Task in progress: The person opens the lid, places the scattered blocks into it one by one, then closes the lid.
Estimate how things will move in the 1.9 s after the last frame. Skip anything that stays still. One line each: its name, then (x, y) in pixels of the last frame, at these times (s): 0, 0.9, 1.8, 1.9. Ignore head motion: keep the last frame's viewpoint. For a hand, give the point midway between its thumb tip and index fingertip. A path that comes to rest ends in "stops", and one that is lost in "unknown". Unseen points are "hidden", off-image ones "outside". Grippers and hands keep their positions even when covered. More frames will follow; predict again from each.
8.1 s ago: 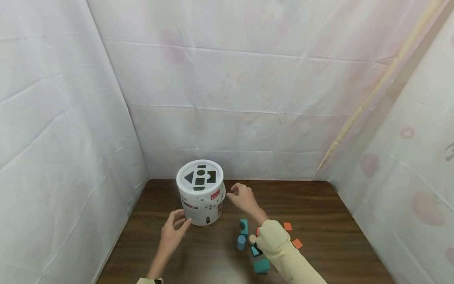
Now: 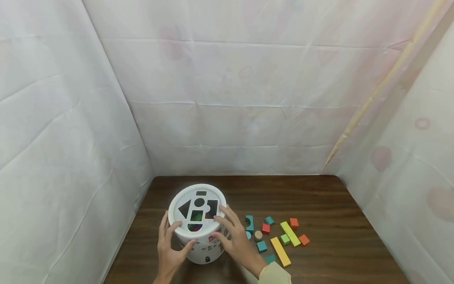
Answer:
left hand: (186, 233) (184, 232) (177, 229) (177, 229)

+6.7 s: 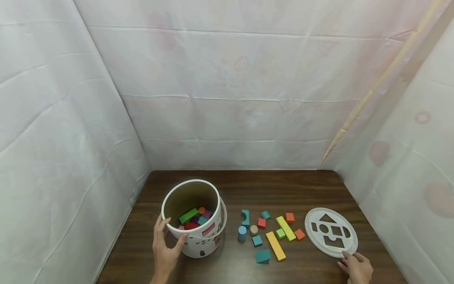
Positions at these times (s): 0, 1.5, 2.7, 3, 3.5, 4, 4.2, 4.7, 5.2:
right hand: (353, 258) (312, 240) (281, 249) (276, 252) (265, 257) (263, 260) stops

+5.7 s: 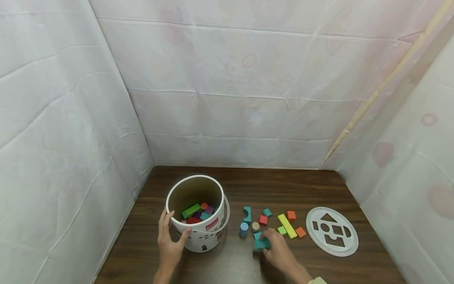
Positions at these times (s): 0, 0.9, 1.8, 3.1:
teal triangular block: (262, 245) (253, 226) (244, 212) (215, 199)
right hand: (261, 249) (252, 230) (242, 217) (213, 201)

